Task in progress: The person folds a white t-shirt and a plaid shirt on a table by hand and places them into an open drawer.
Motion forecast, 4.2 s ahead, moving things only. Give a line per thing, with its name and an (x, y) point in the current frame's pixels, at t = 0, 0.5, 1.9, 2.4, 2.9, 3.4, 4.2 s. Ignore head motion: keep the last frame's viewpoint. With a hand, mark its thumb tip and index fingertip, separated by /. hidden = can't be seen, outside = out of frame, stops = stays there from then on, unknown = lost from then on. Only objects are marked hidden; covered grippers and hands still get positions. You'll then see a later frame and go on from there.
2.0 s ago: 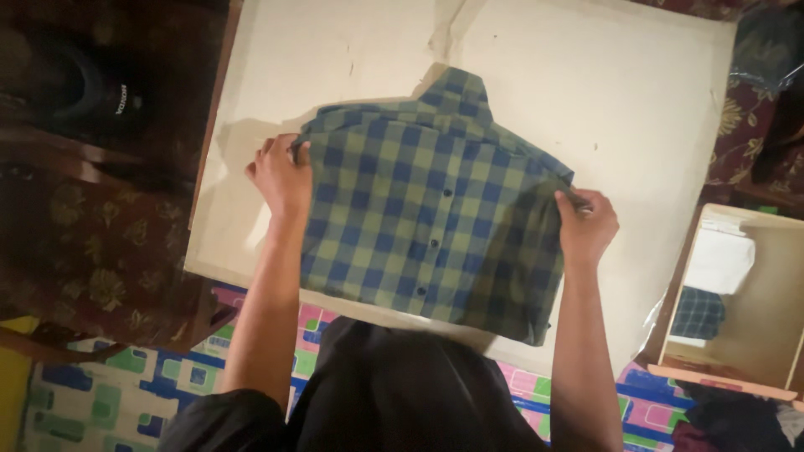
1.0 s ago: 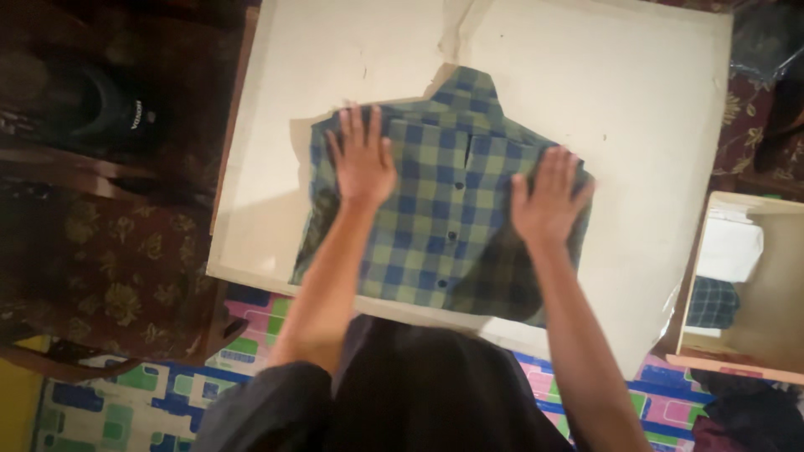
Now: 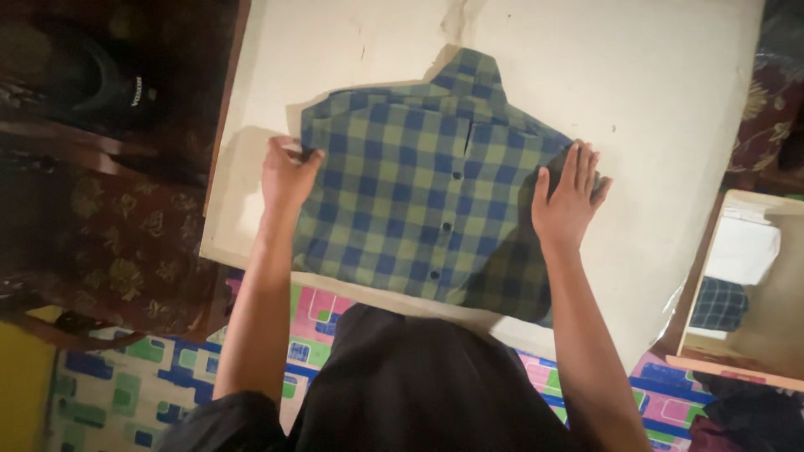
green and blue plaid shirt: (440, 195) (439, 195) (449, 207) (467, 202) (449, 215) (436, 212) (456, 175)
left hand: (318, 156)/(289, 142) (307, 198)/(297, 192) (427, 184)/(426, 143) (469, 200)/(459, 161) (472, 216)/(470, 175) (468, 119)/(449, 76) (318, 225)/(317, 195)
right hand: (544, 171)/(578, 146) (501, 157)/(503, 124) (489, 207)/(513, 177) (493, 143)/(514, 110) (490, 97)/(515, 60) (468, 217)/(497, 184) (535, 256)/(569, 236)

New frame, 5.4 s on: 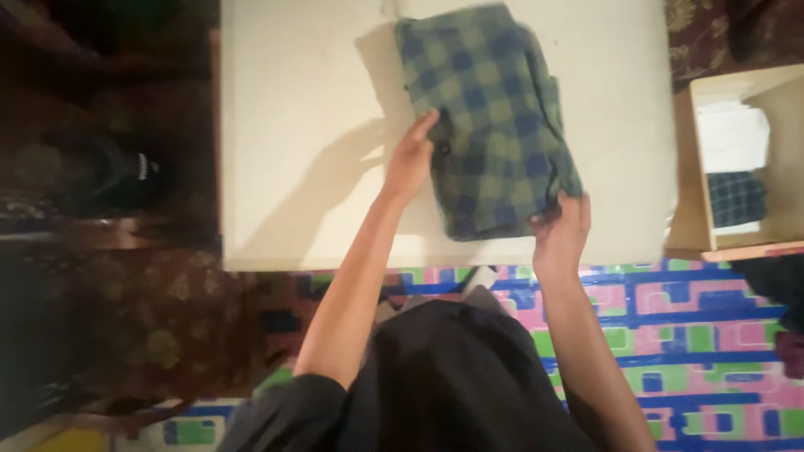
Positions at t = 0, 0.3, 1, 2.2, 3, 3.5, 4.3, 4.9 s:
green and blue plaid shirt: (487, 126) (513, 148) (531, 146) (502, 135) (506, 137) (504, 139) (521, 122) (528, 143)
left hand: (422, 146)/(427, 114) (498, 252)/(470, 193) (471, 247)/(479, 227) (471, 197)/(461, 163) (564, 95)/(561, 59) (549, 128)/(538, 96) (516, 163)/(505, 131) (464, 220)/(473, 199)
right hand: (557, 197)/(558, 191) (580, 219)/(583, 217) (589, 224)/(617, 204) (503, 64)/(522, 33) (553, 136)/(576, 106) (552, 138)/(577, 108) (554, 193)/(556, 163) (574, 230)/(570, 201)

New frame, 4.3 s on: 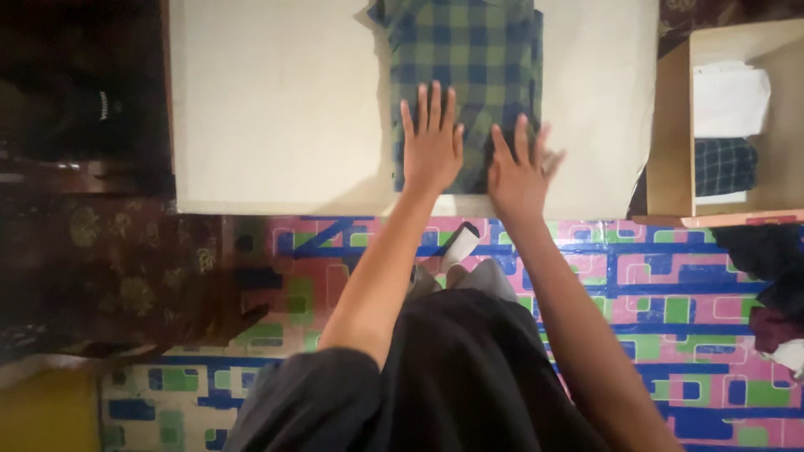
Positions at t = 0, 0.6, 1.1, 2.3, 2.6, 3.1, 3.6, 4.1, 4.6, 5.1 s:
green and blue plaid shirt: (465, 82) (470, 105) (481, 120) (468, 119) (470, 117) (466, 120) (482, 117) (467, 294) (540, 443) outside
left hand: (459, 128)/(449, 92) (405, 187)/(416, 165) (403, 194)/(426, 155) (419, 129)/(397, 118) (432, 118)/(416, 91) (434, 101)/(417, 69) (441, 109)/(413, 66) (433, 270)/(410, 231) (521, 392)/(523, 369) (642, 432)/(637, 398)
right hand: (497, 161)/(500, 129) (516, 201)/(512, 170) (537, 213)/(524, 185) (522, 137)/(548, 102) (502, 135)/(527, 93) (485, 115)/(517, 83) (503, 124)/(563, 101) (506, 304)/(511, 299) outside outside

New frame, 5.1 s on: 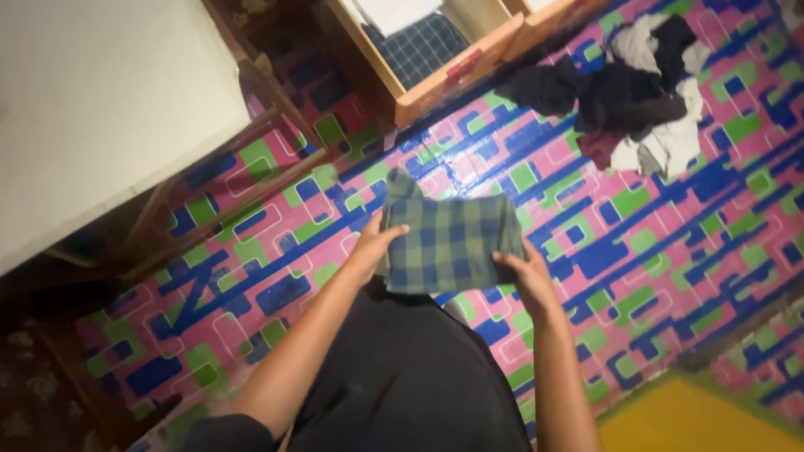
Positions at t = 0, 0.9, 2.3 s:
green and blue plaid shirt: (450, 242) (408, 97) (408, 97)
left hand: (407, 227)/(402, 209) (370, 140)/(335, 138) (542, 98)/(531, 84)
right hand: (498, 254)/(504, 232) (481, 95)/(490, 79) (690, 114)/(680, 103)

